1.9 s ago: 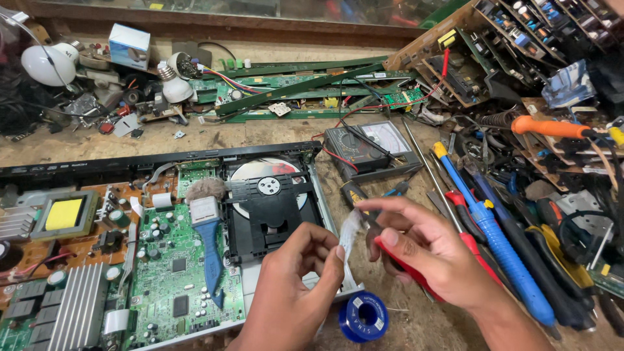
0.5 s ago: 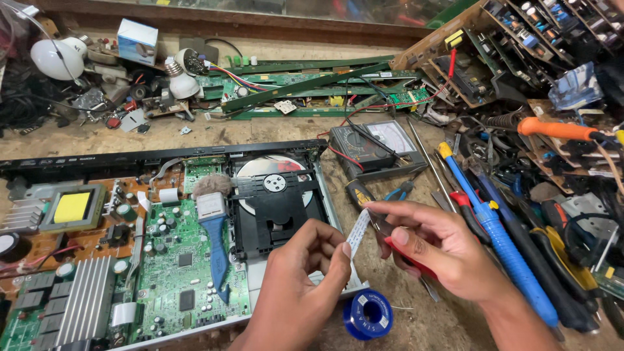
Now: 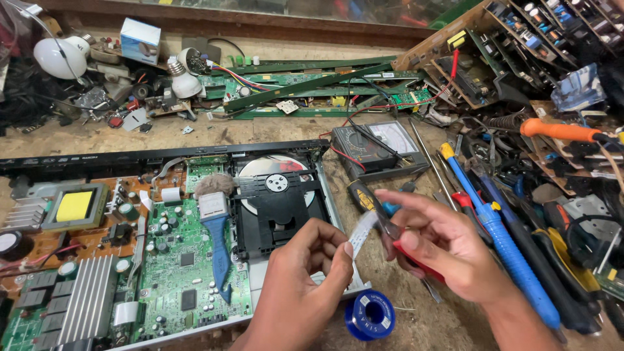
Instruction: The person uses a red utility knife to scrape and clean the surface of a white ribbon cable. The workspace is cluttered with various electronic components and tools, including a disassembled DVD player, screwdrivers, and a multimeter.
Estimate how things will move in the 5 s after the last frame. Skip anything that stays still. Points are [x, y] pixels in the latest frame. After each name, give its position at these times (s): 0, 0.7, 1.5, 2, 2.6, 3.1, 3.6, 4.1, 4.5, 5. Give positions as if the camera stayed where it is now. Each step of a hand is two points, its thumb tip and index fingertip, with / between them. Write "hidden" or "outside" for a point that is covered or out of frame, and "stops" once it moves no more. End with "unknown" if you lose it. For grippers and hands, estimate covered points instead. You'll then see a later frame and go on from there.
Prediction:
white ribbon cable: [355, 242] [353, 242] [350, 238] [375, 251] [375, 253] [342, 226] [349, 208] [352, 204] [316, 207] [368, 259]
red utility knife: [413, 258] [427, 251] [442, 235] [431, 233] [442, 234] [445, 222] [450, 214] [453, 210] [453, 225] [432, 248]
left hand: [350, 247]/[347, 255] [349, 244]/[346, 255] [345, 240]/[343, 248] [364, 258]/[368, 258] [365, 265]/[363, 277] [340, 238]/[327, 225] [314, 218]/[311, 207] [312, 214]/[311, 200] [297, 207]/[309, 196] [352, 256]/[370, 228]
right hand: [402, 240]/[379, 196] [412, 221]/[389, 189] [435, 204]/[404, 179] [396, 226]/[390, 219] [402, 233]/[399, 227] [401, 225]/[400, 207] [405, 212]/[405, 198] [408, 208]/[407, 193] [419, 236]/[405, 217] [384, 268]/[375, 234]

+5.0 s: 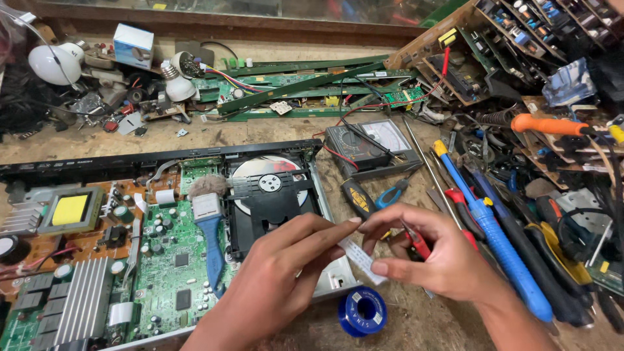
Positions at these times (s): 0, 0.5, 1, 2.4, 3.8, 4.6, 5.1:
white ribbon cable: [357, 256] [366, 236] [344, 228] [337, 234] stops
red utility knife: [419, 244] [423, 238] [416, 274] [424, 259] [426, 259] [422, 257] [411, 273]
left hand: [339, 254]/[357, 225] [373, 277]/[360, 252] [339, 246]/[339, 230] [324, 240]/[332, 234] stops
right hand: [373, 265]/[364, 232] [371, 245]/[382, 214] [393, 242]/[360, 224] [400, 227]/[374, 199] [405, 223]/[377, 198] [404, 225]/[376, 199] [386, 245]/[367, 219]

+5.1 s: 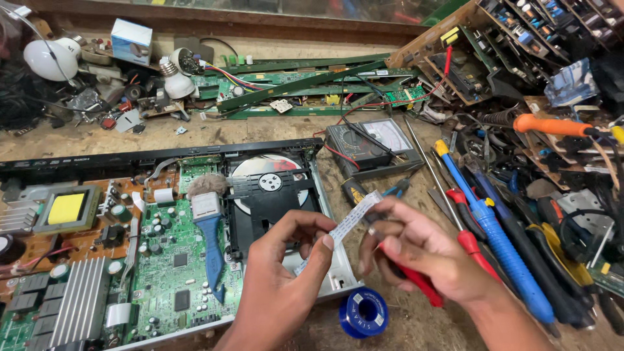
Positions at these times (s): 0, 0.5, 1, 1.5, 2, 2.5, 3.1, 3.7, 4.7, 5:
red utility knife: [413, 274] [413, 275] [409, 278] [421, 264] [418, 269] [416, 269] [404, 283] [409, 274] [416, 256] [426, 260]
right hand: [388, 246]/[368, 219] [390, 241]/[368, 215] [386, 247]/[360, 217] [401, 235]/[376, 203] [397, 238]/[376, 208] [396, 240]/[366, 211] [375, 252]/[354, 225] [387, 240]/[367, 215] [398, 215]/[375, 196] [394, 218]/[381, 189]

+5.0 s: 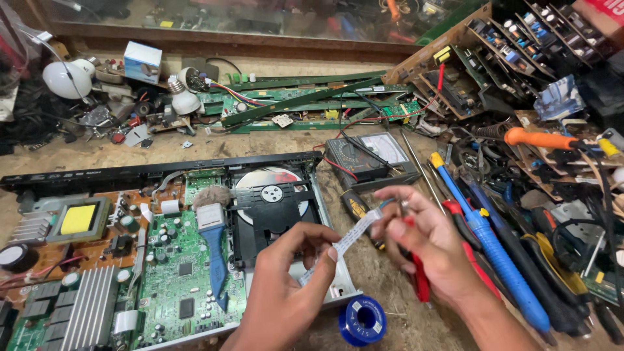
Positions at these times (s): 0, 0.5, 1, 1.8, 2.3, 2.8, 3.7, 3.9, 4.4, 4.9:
white ribbon cable: [344, 244] [353, 256] [345, 236] [349, 240] [334, 252] [349, 233] [376, 236] [374, 238] [377, 239] [373, 235]
red utility knife: [418, 263] [419, 249] [414, 249] [360, 276] stops
left hand: [330, 252]/[338, 246] [359, 270]/[346, 262] [330, 247]/[330, 250] [324, 253]/[338, 242] [324, 255]/[347, 246] [319, 244]/[331, 230] [357, 270]/[361, 257] [363, 277]/[364, 259] [355, 268]/[354, 261] [353, 267]/[345, 248]
right hand: [390, 225]/[378, 198] [380, 228]/[385, 230] [376, 237]/[378, 237] [406, 204]/[390, 193] [355, 270]/[346, 252] [374, 252]/[365, 236] [394, 231]/[386, 221] [386, 236]/[384, 224] [370, 270]/[377, 249] [367, 254]/[378, 239]

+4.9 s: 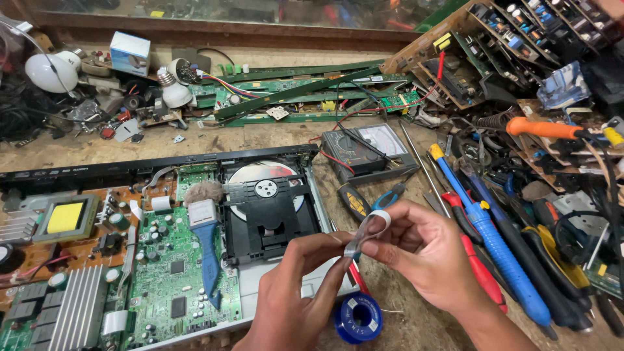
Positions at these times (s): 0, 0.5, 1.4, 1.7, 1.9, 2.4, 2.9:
white ribbon cable: [368, 230] [365, 229] [379, 239] [376, 243] [379, 242] [378, 250] [370, 248]
left hand: [347, 264]/[339, 243] [346, 265]/[334, 240] [348, 261]/[334, 235] [351, 262]/[343, 258] [351, 263]/[346, 256] [347, 261]/[344, 255] [334, 262]/[332, 269]
right hand: [363, 249]/[374, 233] [359, 250]/[368, 231] [358, 245]/[369, 238] [355, 250]/[368, 244] [357, 250]/[373, 246] [358, 257]/[378, 251] [352, 260]/[366, 252]

